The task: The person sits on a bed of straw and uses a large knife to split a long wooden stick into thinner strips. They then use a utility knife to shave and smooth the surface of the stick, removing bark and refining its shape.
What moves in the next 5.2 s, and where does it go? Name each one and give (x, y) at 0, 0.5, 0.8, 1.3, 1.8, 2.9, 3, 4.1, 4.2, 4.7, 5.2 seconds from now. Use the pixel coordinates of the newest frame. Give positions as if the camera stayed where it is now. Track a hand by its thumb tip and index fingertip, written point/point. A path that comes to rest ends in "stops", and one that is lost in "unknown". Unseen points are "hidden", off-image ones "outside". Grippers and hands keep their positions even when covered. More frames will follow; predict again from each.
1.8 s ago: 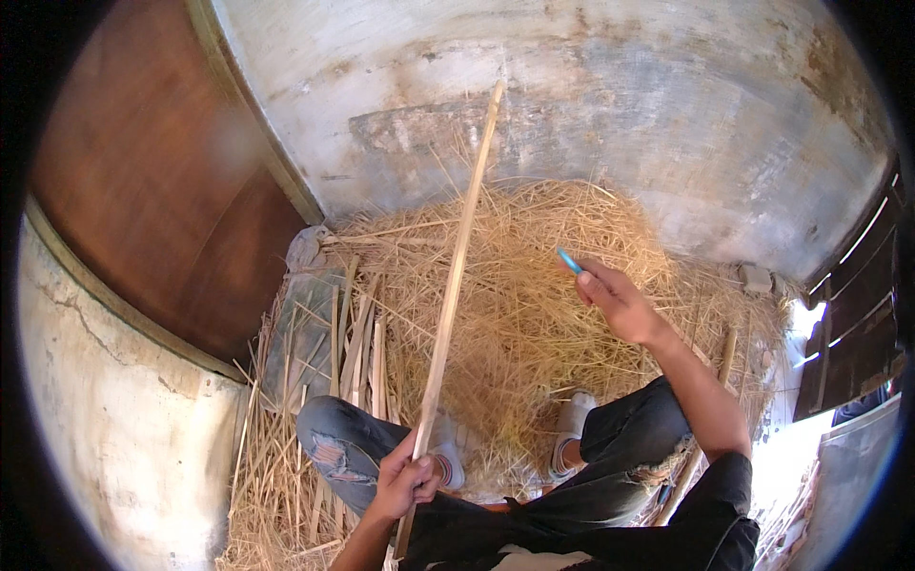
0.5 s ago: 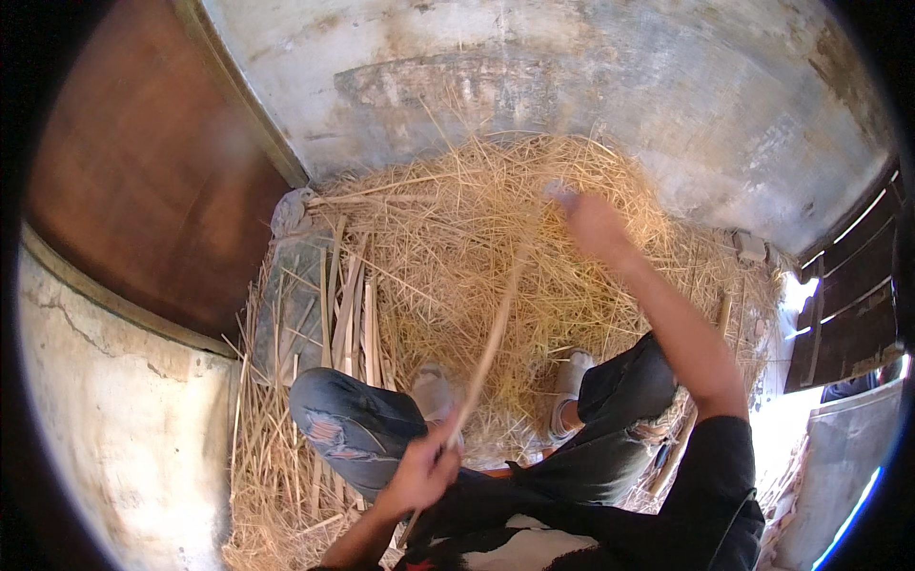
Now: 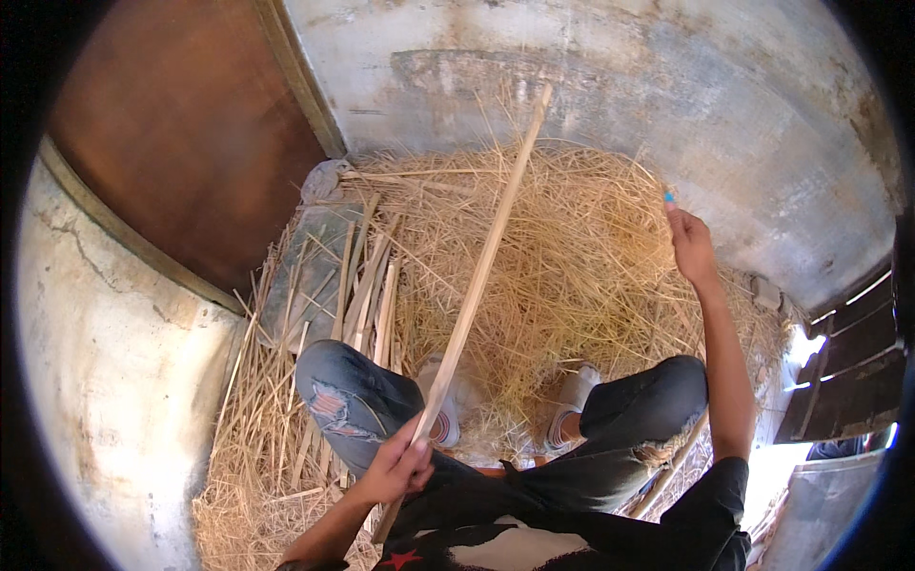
long bamboo strip: (469, 307) (494, 264) (503, 293) (514, 288) (504, 272) (526, 352) (521, 351) (524, 345) (519, 349) (491, 299) (491, 292)
blue utility knife: (671, 204) (510, 325) (542, 246) (638, 200) (517, 310) (655, 190) (650, 183) (680, 182) (693, 182) (591, 224) (507, 316)
left hand: (426, 445)/(432, 410) (466, 386)/(475, 351) (479, 412)/(483, 376) (466, 422)/(470, 382) (473, 399)/(475, 356) (411, 496)/(426, 464) (406, 499)/(423, 467) (408, 480)/(421, 446) (409, 477)/(421, 444) (440, 420)/(447, 387) (467, 392)/(464, 354)
right hand: (670, 212)/(669, 233) (499, 335)/(527, 330) (552, 252)/(571, 258) (631, 203)/(640, 232) (509, 317)/(537, 315) (645, 182)/(658, 202) (640, 181)/(656, 197) (663, 174)/(663, 180) (674, 174)/(669, 183) (582, 226)/(594, 244) (496, 328)/(522, 331)

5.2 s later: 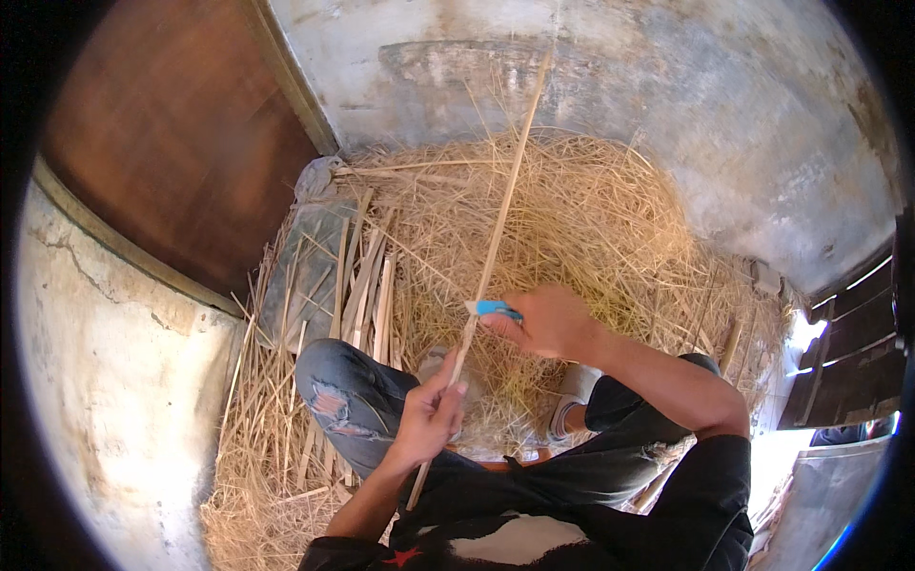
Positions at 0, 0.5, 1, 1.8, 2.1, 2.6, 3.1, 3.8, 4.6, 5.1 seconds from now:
long bamboo strip: (483, 285) (555, 370) (493, 273) (634, 316) (518, 253) (496, 262) (555, 316) (516, 269) (557, 338) (553, 329)
blue utility knife: (500, 310) (720, 188) (599, 222) (605, 188) (560, 255) (505, 336) (657, 171) (534, 289) (678, 191) (692, 190)
left hand: (464, 388)/(459, 350) (428, 486)/(434, 461) (452, 402)/(453, 398) (470, 456)/(469, 420) (467, 398)/(461, 366) (471, 381)/(463, 352) (469, 445)/(468, 418) (483, 399)/(479, 372) (443, 473)/(438, 446) (428, 470)/(425, 445)
right hand: (490, 323)/(517, 324) (715, 182)/(714, 201) (586, 225)/(594, 229) (603, 194)/(608, 219) (547, 264)/(561, 271) (494, 352)/(518, 332) (642, 176)/(644, 195) (535, 292)/(554, 292) (676, 181)/(674, 212) (680, 181)/(677, 200)

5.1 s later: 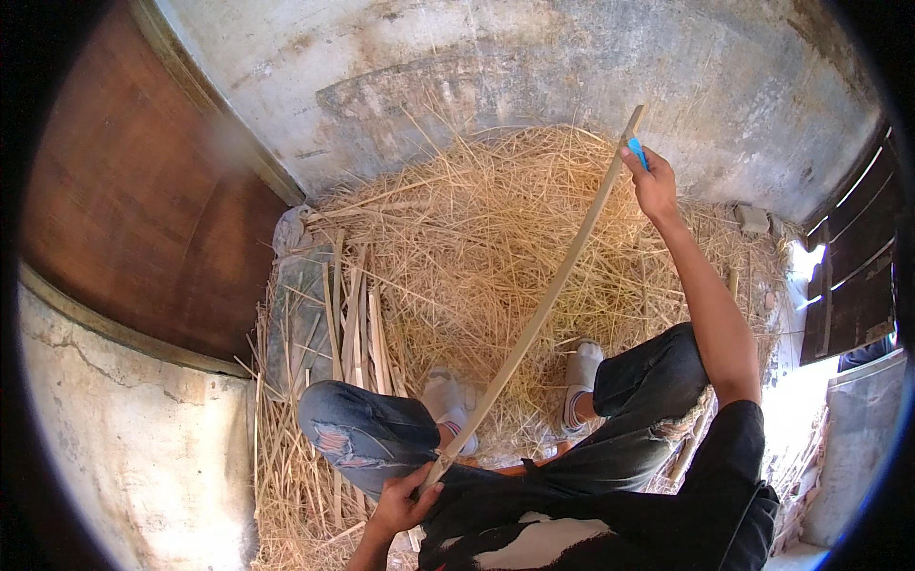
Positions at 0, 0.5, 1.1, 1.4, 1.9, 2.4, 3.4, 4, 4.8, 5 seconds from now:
long bamboo strip: (532, 328) (500, 310) (462, 301) (474, 313) (509, 338) (516, 338) (504, 329) (554, 386) (543, 394) (547, 388)
blue utility knife: (639, 154) (561, 214) (479, 319) (500, 261) (602, 154) (614, 158) (634, 163) (702, 302) (644, 320) (572, 386)
left hand: (439, 488)/(432, 465) (446, 468)/(445, 443) (443, 436)/(458, 414) (438, 450)/(452, 429) (429, 494)/(441, 473) (425, 498)/(443, 483) (426, 499)/(436, 476) (420, 497)/(431, 475) (408, 507)/(412, 496) (425, 499)/(429, 493)
right hand: (623, 149)/(627, 169) (531, 209)/(538, 224) (477, 320)/(497, 315) (494, 274)/(509, 271) (589, 156)/(601, 174) (604, 155)/(623, 169) (622, 161)/(632, 158) (713, 278)/(690, 295) (643, 318)/(638, 326) (572, 391)/(576, 389)

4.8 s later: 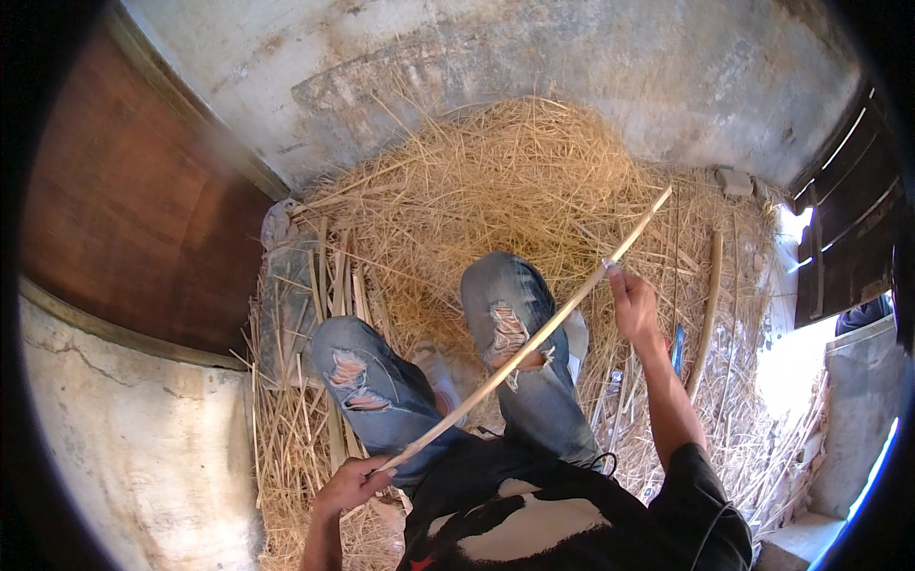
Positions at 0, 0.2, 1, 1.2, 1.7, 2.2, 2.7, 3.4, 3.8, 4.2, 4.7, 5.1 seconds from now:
long bamboo strip: (520, 355) (523, 348) (445, 158) (401, 111) (425, 142) (429, 167) (498, 219) (491, 194) (452, 179) (448, 217) (444, 212) (554, 235)
blue utility knife: (616, 274) (545, 342) (491, 191) (427, 135) (443, 173) (441, 225) (571, 94) (578, 104) (463, 249) (474, 188) (451, 265) (638, 125)
left hand: (393, 474)/(397, 464) (408, 465)/(413, 459) (410, 327)/(428, 297) (393, 284)/(406, 250) (412, 258)/(418, 224) (405, 264)/(425, 246) (441, 315)/(462, 300) (459, 319)/(447, 276) (445, 293)/(428, 258) (440, 313)/(430, 283) (433, 316)/(423, 284) (462, 365)/(467, 328)
right hand: (613, 271)/(611, 282) (544, 346)/(551, 346) (452, 209)/(462, 202) (388, 167)/(406, 140) (418, 192)/(425, 189) (433, 229)/(453, 222) (566, 89)/(572, 111) (575, 105)/(585, 133) (454, 253)/(480, 251) (475, 190)/(495, 198) (448, 261)/(465, 255) (629, 117)/(638, 136)

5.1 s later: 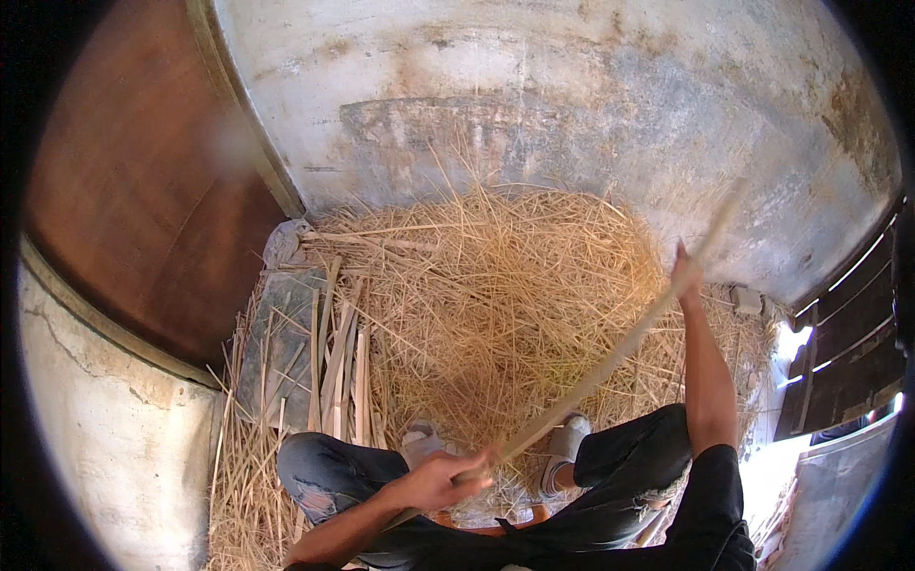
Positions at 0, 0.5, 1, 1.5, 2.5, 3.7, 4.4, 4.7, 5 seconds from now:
long bamboo strip: (600, 371) (575, 328) (520, 311) (498, 316) (451, 300) (482, 307) (485, 307) stops
blue utility knife: (682, 251) (669, 262) (608, 329) (603, 319) (499, 405) (515, 385) (517, 381) (494, 407) (497, 406)
left hand: (484, 484)/(494, 448) (482, 472)/(480, 430) (471, 448)/(463, 405) (465, 442)/(453, 401) (472, 401)/(463, 400) (478, 418)/(472, 412) (473, 420)/(472, 416) (476, 417)/(477, 407) (477, 420)/(475, 416)
right hand: (678, 244)/(678, 260) (664, 257)/(673, 266) (604, 349)/(613, 324) (605, 334)/(600, 315) (513, 416)/(499, 395) (526, 400)/(513, 376) (530, 397)/(515, 370) (511, 416)/(497, 395) (513, 415)/(499, 392)

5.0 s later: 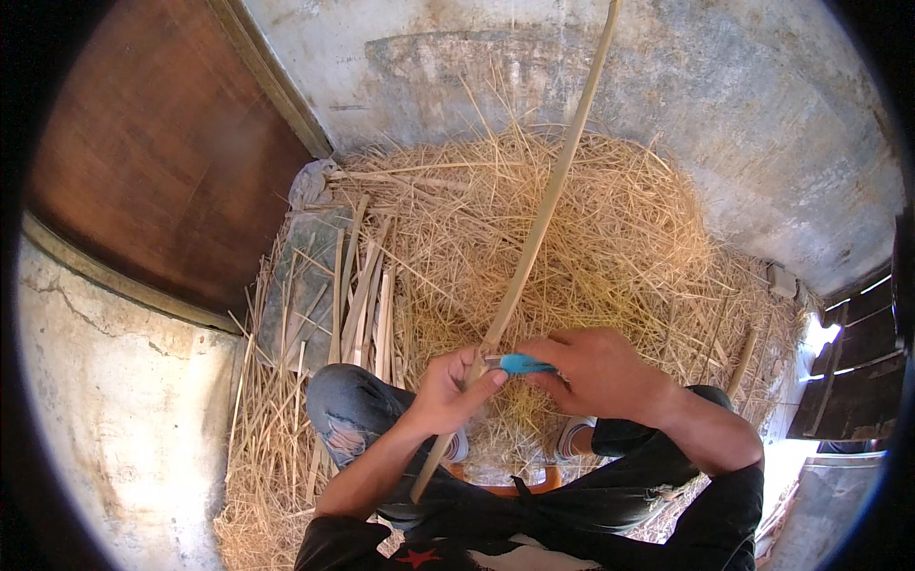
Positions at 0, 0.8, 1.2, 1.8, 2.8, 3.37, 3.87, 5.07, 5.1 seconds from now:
long bamboo strip: (528, 254) (574, 268) (560, 257) (541, 251) (539, 251) (553, 267) (540, 255) (540, 262) (542, 262)
blue utility knife: (525, 365) (639, 228) (614, 232) (527, 339) (533, 332) (535, 334) (531, 331) stops
left hand: (502, 377)/(501, 373) (503, 394)/(511, 373) (495, 387)/(501, 364) (490, 381)/(497, 354) (492, 381)/(500, 353) (498, 389)/(505, 361) (495, 381)/(500, 353) (508, 371)/(494, 330) (507, 373)/(495, 332)
right hand: (541, 377)/(529, 349) (620, 237)/(636, 265) (591, 249)/(605, 271) (525, 328)/(554, 331) (522, 329)/(549, 338) (520, 341)/(573, 363) (510, 344)/(557, 360) (509, 333)/(528, 336) (509, 334)/(528, 338)

